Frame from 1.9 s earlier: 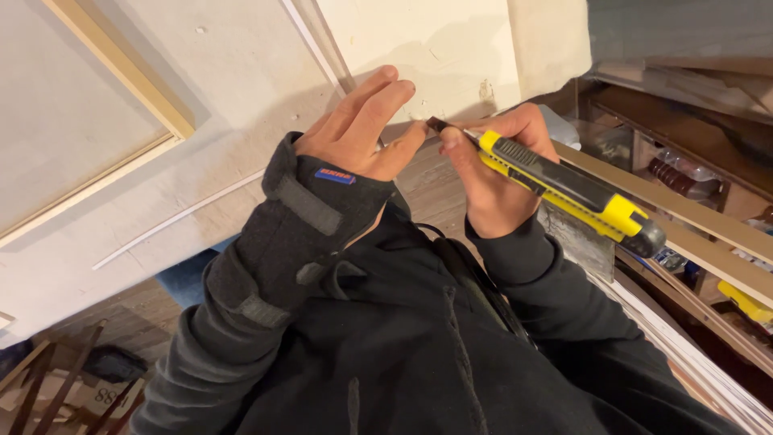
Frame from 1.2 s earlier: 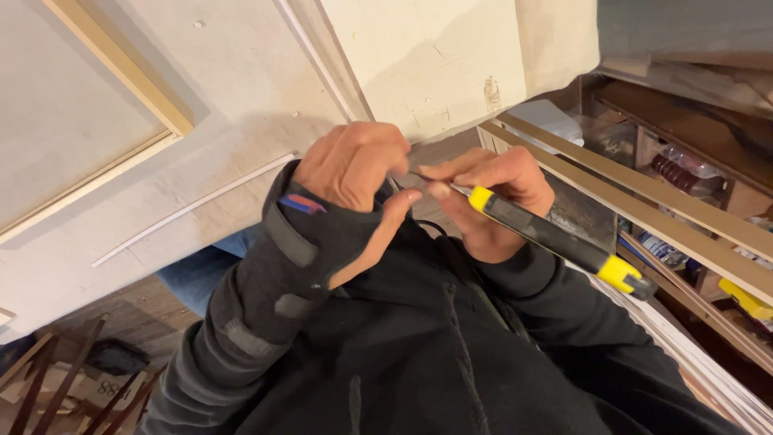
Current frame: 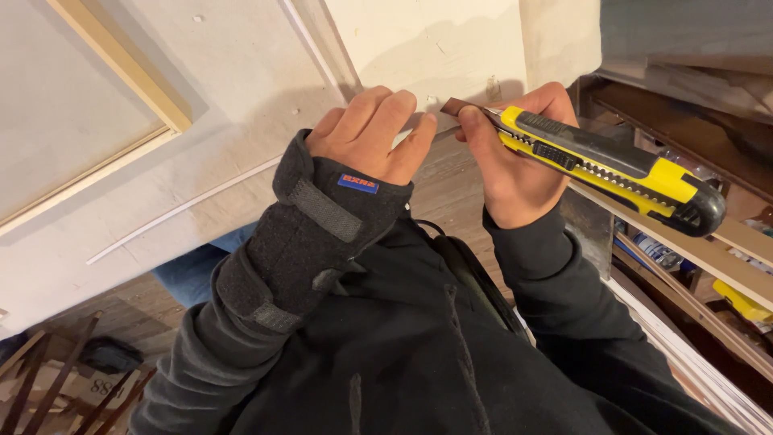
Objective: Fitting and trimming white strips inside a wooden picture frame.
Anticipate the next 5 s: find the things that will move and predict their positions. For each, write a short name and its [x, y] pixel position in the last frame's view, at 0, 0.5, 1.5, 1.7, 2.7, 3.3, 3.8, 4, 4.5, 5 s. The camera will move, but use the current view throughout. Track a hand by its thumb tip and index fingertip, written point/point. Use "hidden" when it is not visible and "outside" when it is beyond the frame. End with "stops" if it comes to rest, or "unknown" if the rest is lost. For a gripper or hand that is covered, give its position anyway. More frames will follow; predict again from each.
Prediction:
left hand: [404, 134]/[426, 114] [411, 133]/[429, 113] [398, 148]/[411, 120] [398, 146]/[412, 119] [403, 141]/[423, 115] [403, 135]/[421, 116] [400, 145]/[412, 113] [404, 130]/[424, 110] [395, 144]/[425, 114] [401, 145]/[423, 119]

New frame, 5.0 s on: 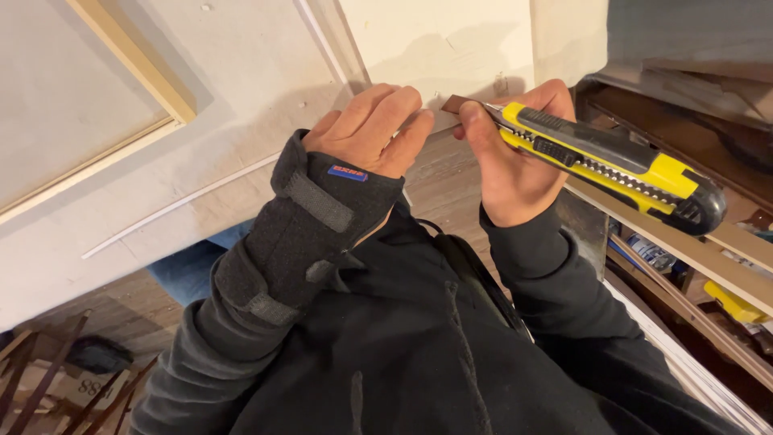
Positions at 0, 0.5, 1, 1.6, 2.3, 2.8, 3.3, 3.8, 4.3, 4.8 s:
yellow and black utility knife: [594, 163] [571, 182] [536, 228] [549, 210] [517, 239] [545, 223] [542, 223] [542, 222] [544, 224] [568, 209]
tiny white tape piece: hidden hidden hidden hidden hidden hidden [447, 115] [444, 119] [442, 121] [441, 132]
left hand: [404, 141]/[428, 114] [408, 132]/[429, 116] [401, 147]/[414, 137] [405, 138]/[430, 121] [405, 134]/[422, 133] [411, 132]/[434, 121] [412, 129]/[438, 122] [415, 137]/[435, 133] [417, 138]/[436, 136] [408, 146]/[444, 139]
right hand: [472, 110]/[504, 117] [463, 125]/[494, 130] [458, 152]/[488, 151] [461, 141]/[497, 139] [441, 155]/[478, 156] [465, 142]/[503, 143] [458, 150]/[493, 147] [456, 152]/[492, 151] [457, 156]/[493, 154] [471, 152]/[505, 150]

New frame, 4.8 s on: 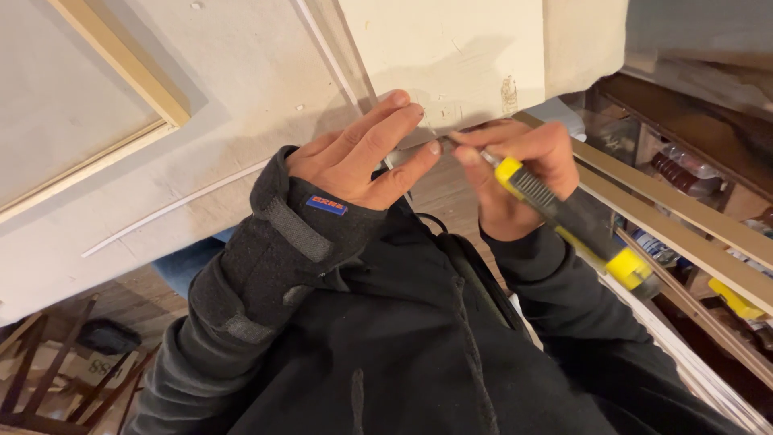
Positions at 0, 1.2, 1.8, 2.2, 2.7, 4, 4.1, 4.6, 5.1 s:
yellow and black utility knife: [562, 215] [420, 257] [191, 254] [232, 230] [226, 236] [344, 146] [348, 66] [109, 115] [109, 115]
thin white strip: [185, 198] [185, 198] [185, 198] [183, 186] [181, 188] [204, 177] [202, 179] [174, 199] [123, 250]
tiny white tape piece: [432, 132] [365, 146] [215, 180] [233, 161] [230, 161] hidden hidden hidden hidden
left hand: [397, 146]/[434, 140] [174, 301]/[162, 314] [199, 255]/[157, 226] [189, 225]/[173, 202] [192, 221]/[173, 193] [213, 183]/[188, 182] [218, 183]/[194, 186] [196, 227]/[183, 210] [125, 312]/[135, 282]
right hand: [462, 153]/[498, 152] [386, 164]/[434, 165] [212, 188]/[236, 171] [231, 174]/[260, 137] [226, 176]/[260, 150] [309, 111]/[357, 73] [340, 69]/[369, 46] [258, 163]/[222, 141] [213, 253]/[214, 243]

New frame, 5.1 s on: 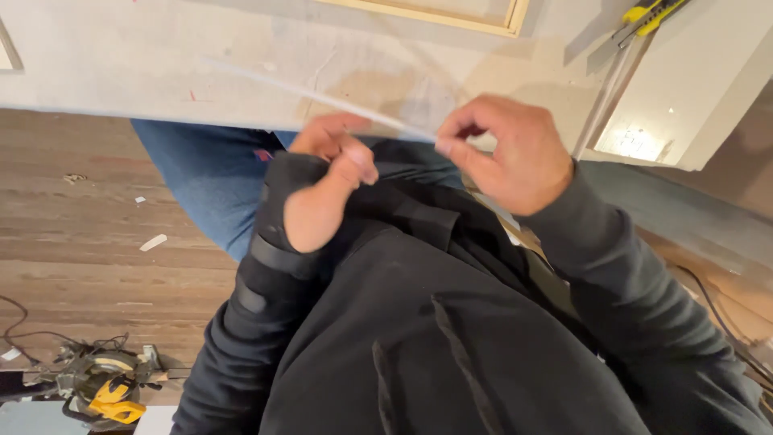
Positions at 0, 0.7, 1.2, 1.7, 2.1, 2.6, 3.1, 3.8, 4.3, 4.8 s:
thin white strip: [332, 101] [346, 111] [339, 106] [265, 126] [316, 141] [341, 132] [333, 132] [305, 146] [279, 134] [289, 129]
left hand: [360, 150]/[367, 131] [399, 138]/[407, 134] [394, 132]/[403, 129] [271, 120]/[289, 116] [196, 134]/[217, 131] [14, 287]/[54, 259] [89, 222]/[96, 208] [179, 134]/[191, 126] [116, 135]/[136, 131] [112, 131]/[134, 129]
right hand: [443, 142]/[451, 133] [434, 172]/[437, 154] [439, 168]/[444, 159] [424, 214]/[446, 197] [424, 173]/[415, 154] [441, 160]/[434, 151] [438, 156]/[431, 151] [418, 157]/[411, 151] [452, 146]/[445, 130] [449, 142]/[459, 127]

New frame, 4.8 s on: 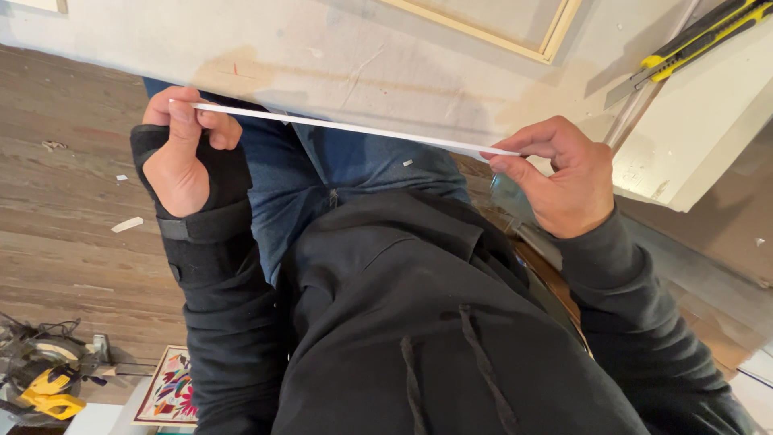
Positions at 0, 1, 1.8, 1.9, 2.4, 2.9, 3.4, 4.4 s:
thin white strip: [348, 127] [362, 133] [331, 120] [355, 122] [422, 14] [415, 20] [410, 27] [399, 28]
left hand: [171, 105]/[191, 106] [207, 93]/[223, 103] [169, 79]/[187, 88] [180, 61]/[196, 76] outside [292, 12]/outside [373, 37]/[384, 27] [378, 27]/[378, 34]
right hand: [499, 159]/[510, 147] [480, 179]/[475, 155] [492, 171]/[481, 157] [502, 153]/[497, 139] [557, 48]/[553, 42] [533, 53]/[531, 45] [526, 59]/[522, 44] [520, 66]/[524, 55]

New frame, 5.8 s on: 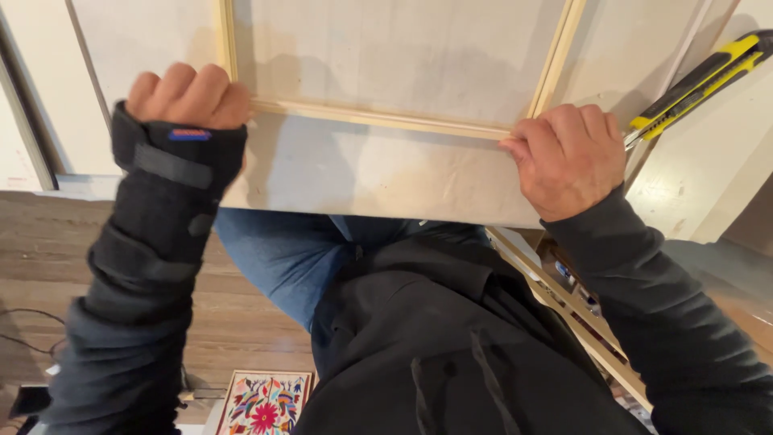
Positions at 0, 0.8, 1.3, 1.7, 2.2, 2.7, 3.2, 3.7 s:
thin white strip: [380, 117] [376, 129] [378, 137] stops
left hand: [229, 110]/[222, 121] [449, 142]/[449, 140] [508, 152]/[508, 153] [510, 150]/[505, 153] [328, 154]/[332, 126] [280, 143]/[266, 110] [243, 134]/[243, 115] [363, 205]/[329, 148]
right hand: [506, 146]/[524, 141] [520, 160]/[555, 132] [535, 160]/[554, 143] [530, 167]/[534, 140] [536, 165]/[533, 158] [541, 160]/[544, 160] [528, 164]/[535, 160] outside

